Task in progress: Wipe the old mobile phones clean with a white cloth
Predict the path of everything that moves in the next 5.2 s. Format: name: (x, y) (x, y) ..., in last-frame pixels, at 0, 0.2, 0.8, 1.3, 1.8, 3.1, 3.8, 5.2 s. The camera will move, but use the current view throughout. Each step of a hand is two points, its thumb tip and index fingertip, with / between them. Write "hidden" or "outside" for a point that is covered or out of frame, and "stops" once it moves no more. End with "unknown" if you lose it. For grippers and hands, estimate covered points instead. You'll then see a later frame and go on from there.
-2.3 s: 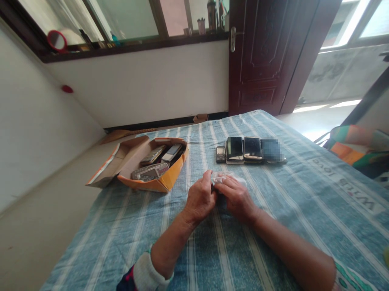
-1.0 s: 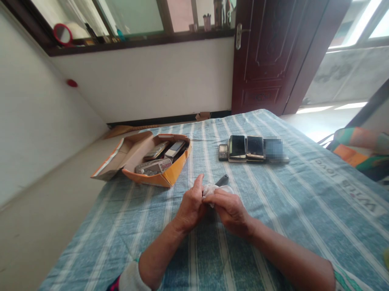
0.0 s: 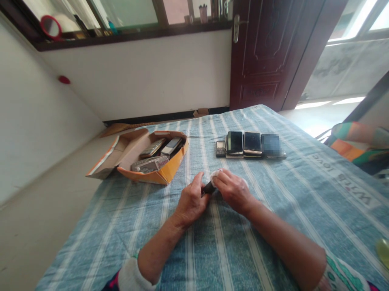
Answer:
black keypad mobile phone: (211, 185) (213, 184) (217, 178) (213, 186) (215, 185) (210, 178) (207, 173) (212, 178)
white cloth: (219, 177) (224, 176) (211, 181) (225, 184) (228, 183) (221, 185) (216, 184) (222, 178)
left hand: (206, 192)/(206, 174) (207, 193)/(206, 174) (204, 194)/(204, 174) (206, 196)/(207, 176) (207, 195)/(211, 183) (211, 185)/(211, 185) (212, 178)/(212, 172) (211, 185)/(211, 177)
right hand: (214, 183)/(212, 187) (225, 173)/(222, 176) (209, 191)/(203, 192) (229, 174)/(219, 173) (226, 179)/(222, 174) (220, 173)/(217, 176) (220, 176)/(213, 181) (227, 173)/(218, 170)

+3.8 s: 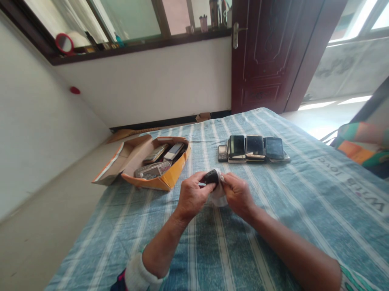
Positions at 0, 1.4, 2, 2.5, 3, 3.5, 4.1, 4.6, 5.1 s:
black keypad mobile phone: (210, 178) (215, 183) (211, 184) (213, 180) (216, 180) (219, 179) (216, 175) (213, 175) (216, 186)
white cloth: (219, 189) (225, 183) (220, 177) (228, 175) (227, 178) (231, 186) (228, 198) (233, 193) (237, 193)
left hand: (215, 183)/(215, 177) (215, 191)/(214, 182) (214, 188)/(209, 188) (213, 188)/(208, 185) (215, 187)/(211, 184) (218, 185)/(213, 177) (216, 181)/(209, 181) (217, 180)/(210, 189) (211, 174)/(212, 197)
right hand: (223, 181)/(216, 186) (230, 177)/(221, 175) (221, 184)/(215, 177) (232, 176)/(225, 170) (234, 175)/(225, 172) (235, 181)/(222, 176) (228, 189)/(222, 187) (235, 181)/(228, 183) (236, 184)/(226, 178)

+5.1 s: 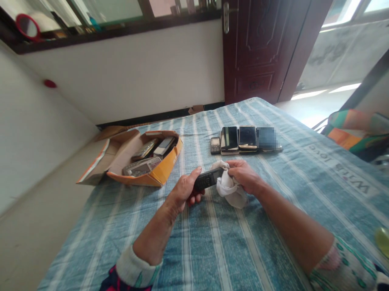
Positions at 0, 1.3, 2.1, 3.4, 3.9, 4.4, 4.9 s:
white cloth: (229, 186) (240, 169) (237, 170) (216, 174) (221, 176) (218, 172) (226, 165)
left hand: (202, 168)/(204, 191) (208, 197)/(203, 190) (206, 199)/(204, 189) (205, 195)/(203, 191) (206, 196)/(203, 191) stops
right hand: (228, 176)/(217, 172) (243, 160)/(236, 152) (241, 166)/(233, 161) (222, 185)/(215, 185) (228, 183)/(223, 188) (222, 183)/(216, 178) (234, 170)/(225, 167)

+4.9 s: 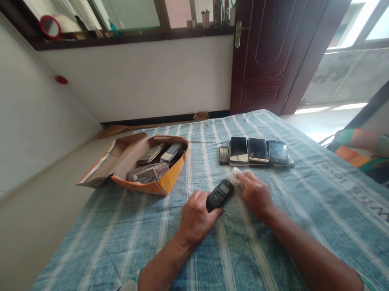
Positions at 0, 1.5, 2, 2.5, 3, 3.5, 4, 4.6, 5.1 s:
white cloth: (236, 177) (215, 200) (224, 184) (222, 190) (221, 196) (223, 201) (222, 202) (231, 217) (234, 220)
left hand: (217, 210)/(211, 201) (215, 205)/(209, 187) (218, 208)/(210, 187) (216, 206)/(209, 186) (216, 206)/(209, 187) (220, 205)/(217, 189) (212, 200)/(216, 196) (218, 202)/(220, 201) (223, 207)/(216, 205)
right hand: (246, 183)/(236, 179) (226, 201)/(214, 206) (229, 194)/(218, 190) (221, 201)/(211, 200) (224, 201)/(213, 209) (228, 200)/(216, 192) (228, 201)/(216, 194) (228, 211)/(223, 206) (227, 214)/(224, 208)

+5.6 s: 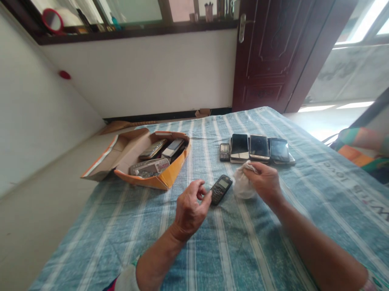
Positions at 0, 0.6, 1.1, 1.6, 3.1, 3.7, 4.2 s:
black keypad mobile phone: (220, 189) (215, 192) (220, 187) (218, 192) (224, 197) (223, 198) (220, 199)
white cloth: (244, 182) (222, 181) (212, 194) (225, 178) (222, 185) (230, 194) (221, 193)
left hand: (208, 192)/(205, 184) (215, 205)/(212, 189) (212, 202)/(211, 182) (215, 204)/(213, 183) (216, 202)/(223, 177) (216, 204)/(220, 178) (217, 207)/(218, 177)
right hand: (242, 168)/(242, 167) (231, 189)/(221, 187) (214, 205)/(213, 207) (229, 185)/(226, 189) (229, 189)/(218, 189) (238, 193)/(231, 203) (227, 193)/(224, 201)

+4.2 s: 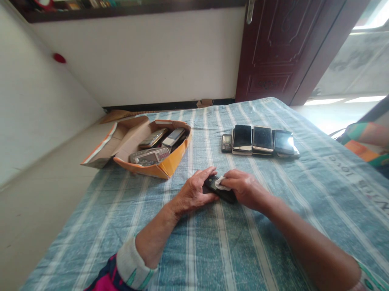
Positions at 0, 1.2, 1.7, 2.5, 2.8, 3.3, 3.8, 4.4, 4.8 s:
black keypad mobile phone: (220, 189) (214, 183) (213, 182) (217, 181) (217, 181) (217, 182) (216, 182) (216, 185) (217, 186)
white cloth: (221, 184) (222, 183) (219, 186) (232, 174) (230, 173) (231, 174) (225, 177) (217, 180) (220, 178)
left hand: (216, 197)/(218, 168) (214, 189)/(211, 169) (213, 188)/(212, 170) (214, 191)/(211, 171) (215, 192)/(211, 171) (216, 189)/(209, 171) (212, 193)/(207, 183) (217, 195)/(211, 186) (217, 195)/(211, 186)
right hand: (227, 184)/(223, 191) (226, 184)/(227, 195) (223, 188)/(224, 199) (238, 173)/(231, 179) (237, 174)/(227, 176) (238, 175)/(229, 178) (233, 178)/(222, 181) (220, 185)/(221, 190) (225, 181)/(223, 189)

